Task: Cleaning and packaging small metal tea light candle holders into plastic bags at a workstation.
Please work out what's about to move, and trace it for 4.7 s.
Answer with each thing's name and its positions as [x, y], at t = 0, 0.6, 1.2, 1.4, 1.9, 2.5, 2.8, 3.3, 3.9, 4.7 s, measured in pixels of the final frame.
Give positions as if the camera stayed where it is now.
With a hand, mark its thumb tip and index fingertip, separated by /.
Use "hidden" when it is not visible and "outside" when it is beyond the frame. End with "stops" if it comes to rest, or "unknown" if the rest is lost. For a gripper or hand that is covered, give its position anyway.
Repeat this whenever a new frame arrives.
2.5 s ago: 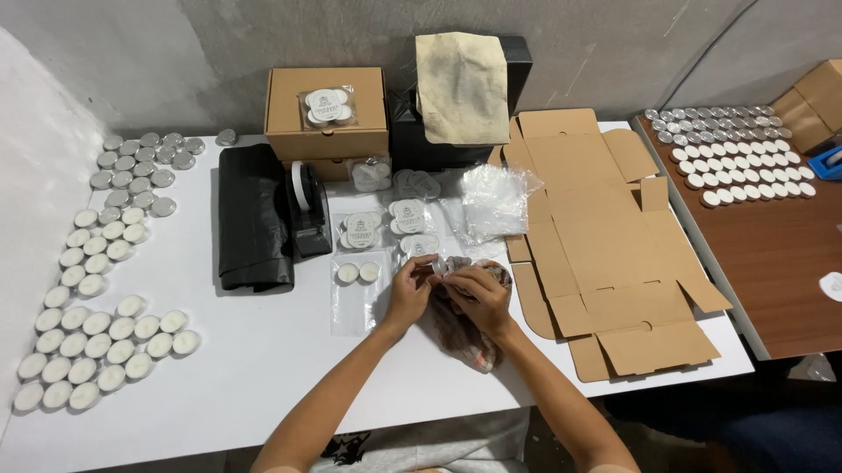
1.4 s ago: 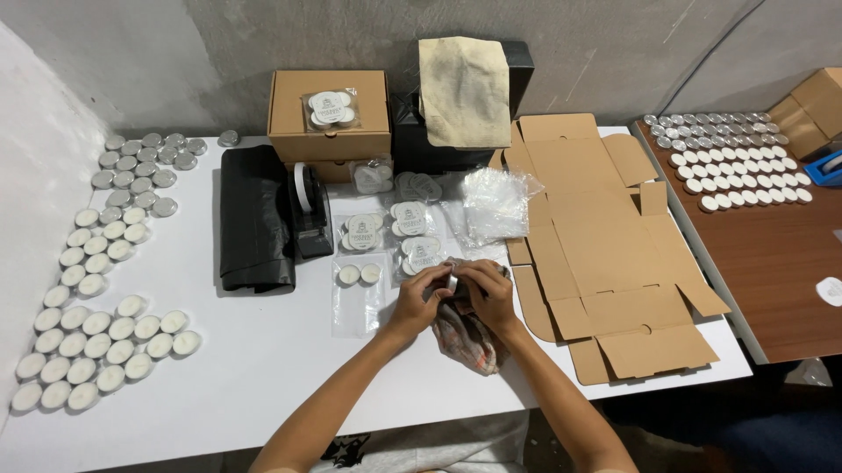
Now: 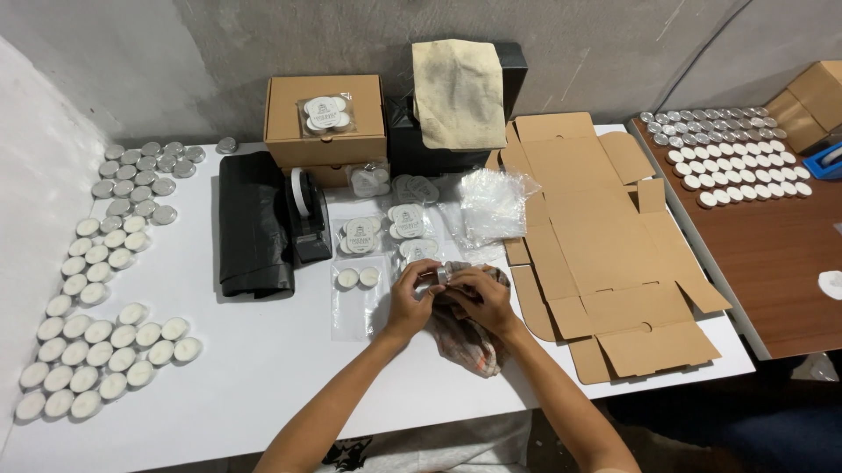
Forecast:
right hand: [447, 285]/[448, 279] [450, 281]/[448, 280] [459, 274]/[445, 271] [459, 276]/[447, 274] [453, 279]/[440, 279] [443, 285]/[445, 280] [452, 277]/[455, 272] [458, 271]/[452, 267] [453, 276]/[445, 275] [451, 282]/[445, 283]

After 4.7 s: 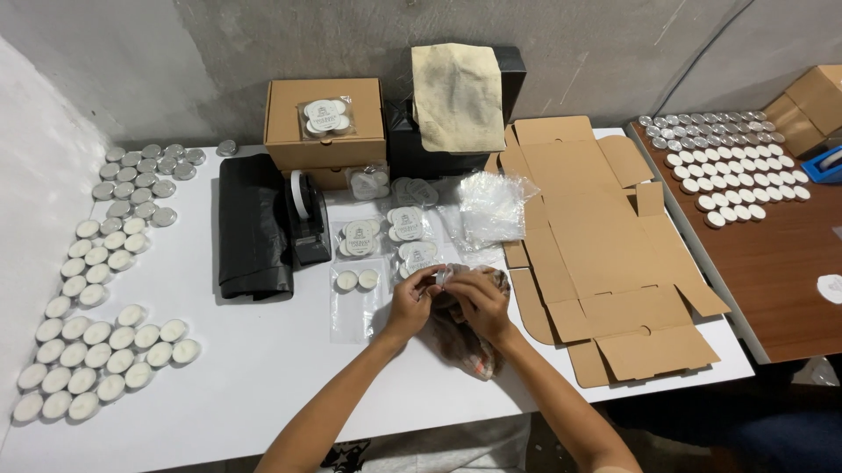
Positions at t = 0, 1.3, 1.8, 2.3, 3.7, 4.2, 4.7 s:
right hand: [450, 285]/[443, 285] [447, 294]/[445, 292] [459, 277]/[460, 272] stops

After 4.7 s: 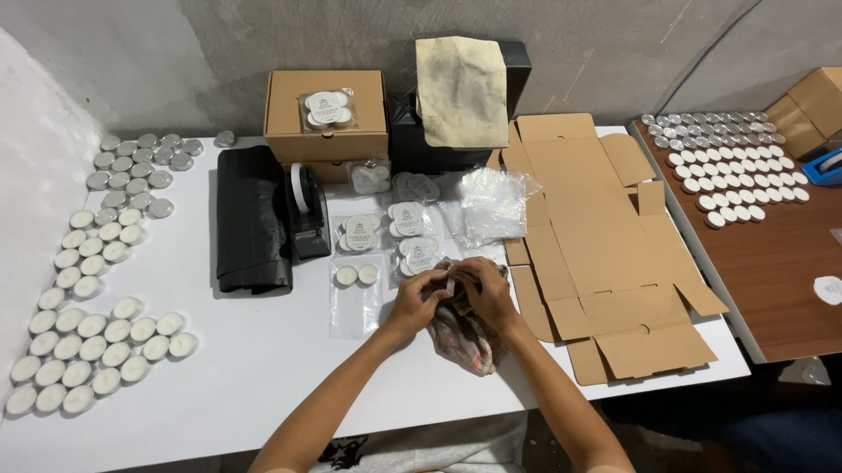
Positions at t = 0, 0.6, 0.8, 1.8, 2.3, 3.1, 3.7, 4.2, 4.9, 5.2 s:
left hand: [451, 289]/[448, 275] [440, 279]/[441, 261] [444, 278]/[445, 261] [449, 287]/[447, 260] [449, 286]/[448, 262] [441, 283]/[444, 265] [435, 277]/[438, 262] [439, 278]/[438, 262] [446, 285]/[447, 267] [446, 285]/[448, 267]
right hand: [457, 269]/[459, 265] [447, 288]/[449, 281] [451, 278]/[457, 270] [458, 274]/[462, 270] [458, 274]/[451, 271] [454, 273]/[459, 256] [450, 285]/[449, 282] [447, 285]/[445, 286] [458, 271]/[455, 272] [457, 275]/[453, 279]

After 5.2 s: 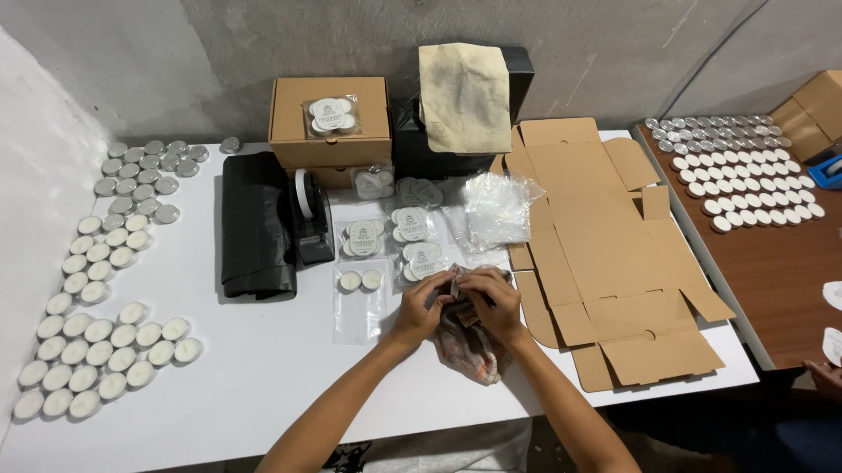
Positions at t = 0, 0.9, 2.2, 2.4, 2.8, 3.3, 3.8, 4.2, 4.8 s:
white tea light in metal cup: [454, 285] [450, 280] [453, 286] [449, 280] [449, 282] [418, 288] [390, 313] [388, 308] [359, 332]
brown patterned cloth: [474, 338] [471, 340] [471, 340] [473, 340] [475, 340] [474, 334] [479, 313] stops
left hand: [451, 292]/[455, 274] [450, 288]/[449, 270] [454, 292]/[450, 273] [448, 287]/[447, 271] [450, 289]/[449, 270] [417, 300]/[418, 268] [389, 323]/[387, 295] [357, 337]/[352, 335] [351, 326]/[349, 320]
right hand: [463, 283]/[459, 286] [458, 285]/[459, 282] [466, 280]/[463, 282] [459, 292]/[456, 293] [467, 278]/[462, 279] [467, 278]/[463, 272] [394, 322]/[386, 296] [396, 320]/[387, 297] [365, 346]/[355, 332]

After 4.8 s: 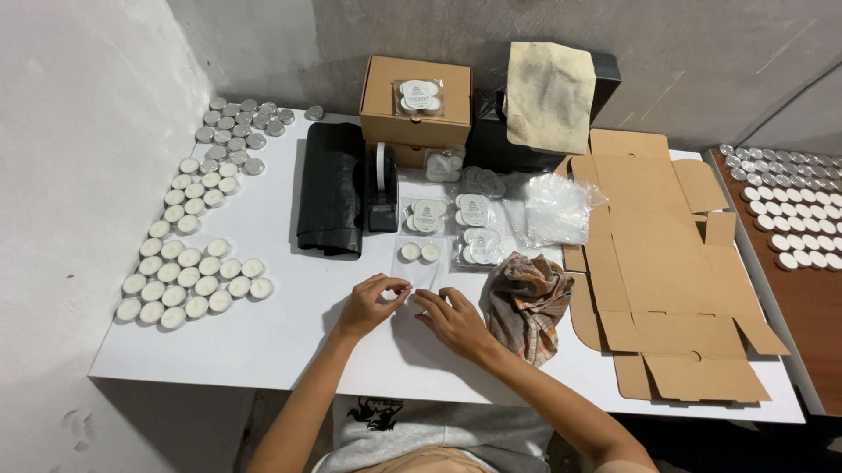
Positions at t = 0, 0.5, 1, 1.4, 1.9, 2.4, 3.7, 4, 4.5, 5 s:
white tea light in metal cup: [421, 297] [421, 281] [425, 267] stops
white tea light in metal cup: [193, 206] [193, 206] [193, 206] [193, 206] [193, 206] [193, 206] [245, 213] [242, 212] [407, 213] [510, 261]
left hand: [410, 292]/[410, 285] [413, 296]/[411, 289] [407, 295]/[406, 292] [403, 292]/[404, 281] [400, 295]/[403, 265] [399, 291]/[395, 261] [255, 216]/[242, 198] [254, 216]/[233, 190] [431, 216]/[426, 192] [532, 260]/[531, 241]
right hand: [420, 313]/[414, 297] [430, 301]/[430, 293] [414, 307]/[413, 274] [419, 312]/[423, 293] [425, 305]/[429, 282] [418, 307]/[422, 273] [424, 312]/[421, 282] [446, 299]/[443, 280] [534, 268]/[530, 258] [542, 252]/[537, 241]

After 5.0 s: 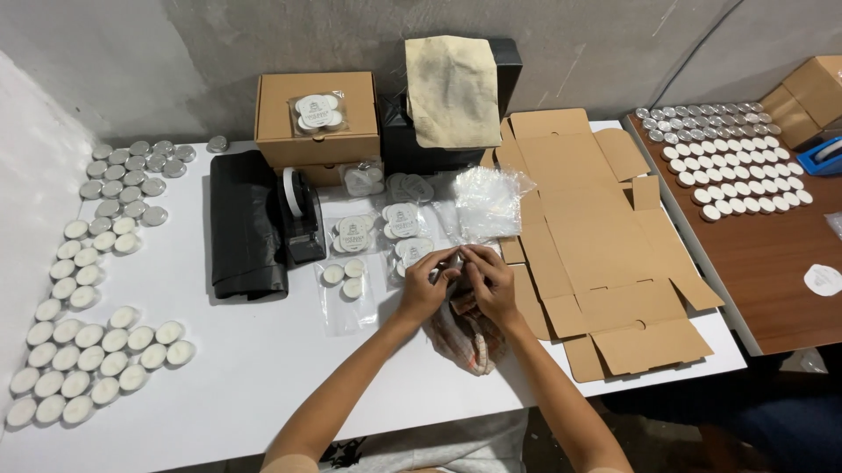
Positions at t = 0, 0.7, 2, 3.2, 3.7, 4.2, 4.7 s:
left hand: [461, 268]/[457, 247] [442, 266]/[441, 249] [446, 273]/[444, 258] [451, 275]/[453, 260] [439, 265]/[442, 254] [458, 279]/[454, 266] [443, 271]/[446, 258]
right hand: [469, 258]/[461, 247] [448, 270]/[445, 268] [453, 272]/[448, 273] [459, 268]/[452, 272] [448, 276]/[448, 280] [463, 264]/[450, 266] [455, 268]/[449, 269]

